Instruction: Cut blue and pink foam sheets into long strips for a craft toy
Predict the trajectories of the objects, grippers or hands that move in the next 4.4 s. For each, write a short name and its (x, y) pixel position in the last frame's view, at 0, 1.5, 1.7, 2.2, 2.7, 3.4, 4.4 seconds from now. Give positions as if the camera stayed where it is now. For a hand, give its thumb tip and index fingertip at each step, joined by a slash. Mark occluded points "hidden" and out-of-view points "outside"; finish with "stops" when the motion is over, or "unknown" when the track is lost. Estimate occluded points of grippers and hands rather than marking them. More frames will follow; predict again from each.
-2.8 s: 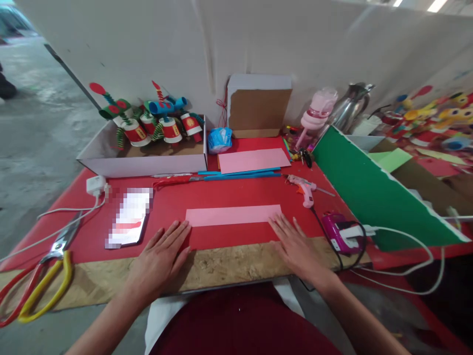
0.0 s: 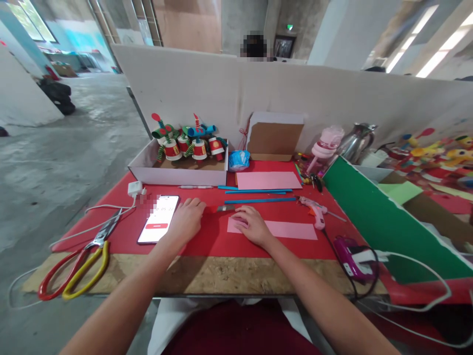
pink strip: (272, 229) (272, 228) (272, 228) (272, 227) (271, 227) (252, 227) (255, 227)
red utility knife: (214, 209) (212, 229) (211, 230) (210, 232) (212, 230) (202, 227) (211, 229)
left hand: (197, 212)/(204, 210) (200, 230)/(216, 223) (199, 232)/(214, 224) (198, 235)/(214, 226) (197, 234)/(213, 224) (190, 228)/(206, 220) (199, 232)/(215, 224)

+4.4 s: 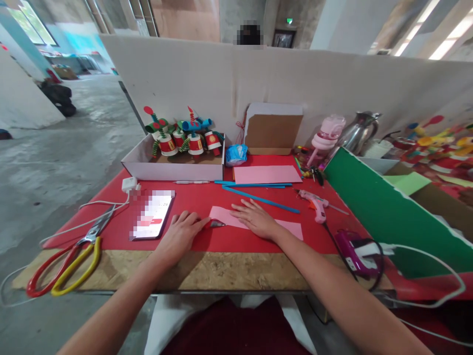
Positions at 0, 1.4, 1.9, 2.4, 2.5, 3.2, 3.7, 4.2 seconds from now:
pink strip: (253, 222) (242, 219) stops
red utility knife: (207, 225) (210, 223) (213, 224) (216, 226) (216, 226) (221, 227) (226, 228) (229, 229)
left hand: (194, 228)/(211, 219) (203, 225)/(208, 224) (207, 226)/(213, 226) (210, 227)/(216, 226) (211, 227)/(217, 226) (214, 226)/(221, 226) (218, 228)/(225, 227) (221, 230)/(229, 228)
right hand: (239, 218)/(227, 212) (251, 221)/(238, 214) (251, 221)/(239, 215) (251, 221)/(239, 214) (251, 221)/(239, 214) (258, 222)/(245, 218) unknown

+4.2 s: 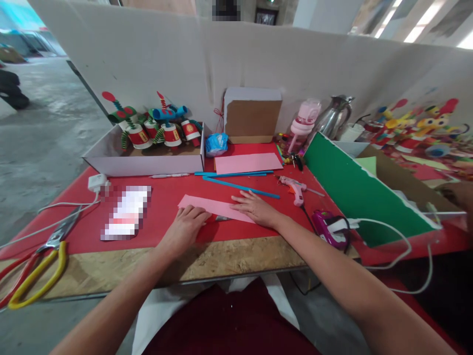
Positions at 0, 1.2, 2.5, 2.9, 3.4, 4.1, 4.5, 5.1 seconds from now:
red utility knife: (211, 219) (207, 219) (205, 224) (199, 222) (214, 219) (225, 221) (223, 223) (230, 225)
left hand: (203, 221)/(212, 218) (199, 221)/(206, 219) (198, 225)/(206, 223) (190, 223)/(197, 221) (204, 221)/(212, 218) (215, 223)/(223, 220) (215, 223)/(223, 222) (221, 226)/(228, 224)
right hand: (242, 210)/(228, 206) (246, 212)/(234, 207) (247, 212)/(234, 208) (246, 212)/(234, 207) (244, 211)/(232, 206) (248, 213)/(237, 208) stops

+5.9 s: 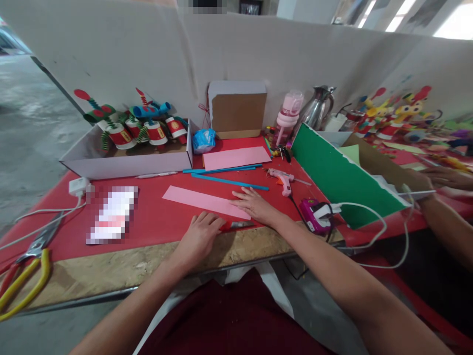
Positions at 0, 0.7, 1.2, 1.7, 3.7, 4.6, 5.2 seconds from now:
pink strip: (218, 204) (221, 206) (221, 206) (214, 214) (216, 211) (220, 209) (220, 209)
red utility knife: (227, 226) (197, 170) (200, 164) stops
red and yellow handled scissors: (24, 261) (24, 261) (24, 261) (24, 261) (98, 237) (167, 199) (167, 199)
smartphone with lit screen: (113, 214) (113, 214) (113, 214) (113, 214) (113, 214) (89, 203) (78, 205)
left hand: (215, 230)/(224, 228) (189, 174)/(196, 170) (190, 184)/(199, 185) (182, 225)/(197, 214) (96, 236)/(102, 223) (99, 210)/(84, 202) (90, 211)/(69, 209)
right hand: (239, 206)/(228, 202) (245, 206)/(230, 201) (247, 205)/(231, 201) (222, 235)/(218, 211) (227, 211)/(224, 218) (230, 210)/(228, 218) (230, 209)/(228, 218)

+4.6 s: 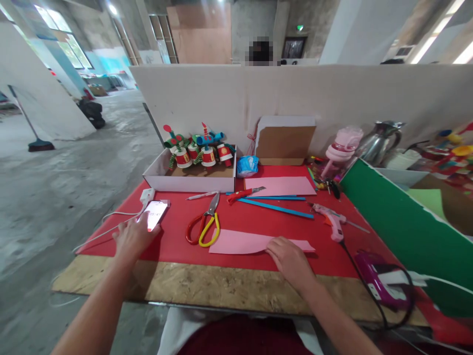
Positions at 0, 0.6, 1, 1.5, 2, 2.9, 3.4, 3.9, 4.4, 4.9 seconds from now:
pink strip: (259, 243) (258, 242) (258, 242) (259, 244) (258, 245) (251, 242) (261, 238) (244, 224) (227, 206) (217, 222)
pink strip: hidden hidden hidden hidden hidden hidden (266, 246) (246, 237) (245, 236) (260, 206)
red and yellow handled scissors: (208, 219) (208, 219) (208, 219) (208, 218) (195, 217) (186, 219) stops
smartphone with lit screen: (154, 214) (147, 215) (151, 211) (145, 217) stops
left hand: (159, 221)/(149, 212) (153, 221)/(139, 216) (153, 220)/(143, 211) (203, 220)/(201, 208) (200, 230)/(199, 214) (233, 240)/(232, 249) (236, 244)/(237, 250) (219, 246)/(221, 243) (215, 245)/(219, 242) (215, 247)/(220, 246)
right hand: (269, 246)/(266, 255) (269, 245)/(266, 254) (269, 246)/(265, 254) (268, 248)/(264, 255) (268, 248)/(265, 256) (273, 244)/(271, 227) (306, 237)/(303, 224) (263, 254)/(267, 240) (267, 252)/(268, 243) (285, 218)/(277, 207)

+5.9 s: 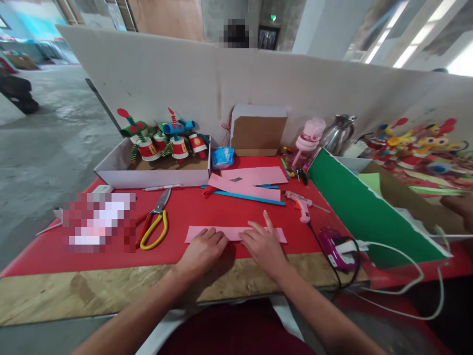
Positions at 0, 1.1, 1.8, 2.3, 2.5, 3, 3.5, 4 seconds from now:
left hand: (220, 246)/(223, 245) (215, 233)/(214, 240) (213, 235)/(215, 239) (210, 236)/(217, 238) (210, 237)/(217, 239) (212, 235)/(216, 238) (221, 235)/(221, 238) (221, 233)/(222, 237)
right hand: (242, 238)/(235, 237) (244, 235)/(246, 239) (242, 234)/(246, 237) (242, 234)/(247, 236) (242, 233)/(247, 236) (242, 234)/(247, 234) (242, 234)/(246, 234) (237, 236)/(241, 236)

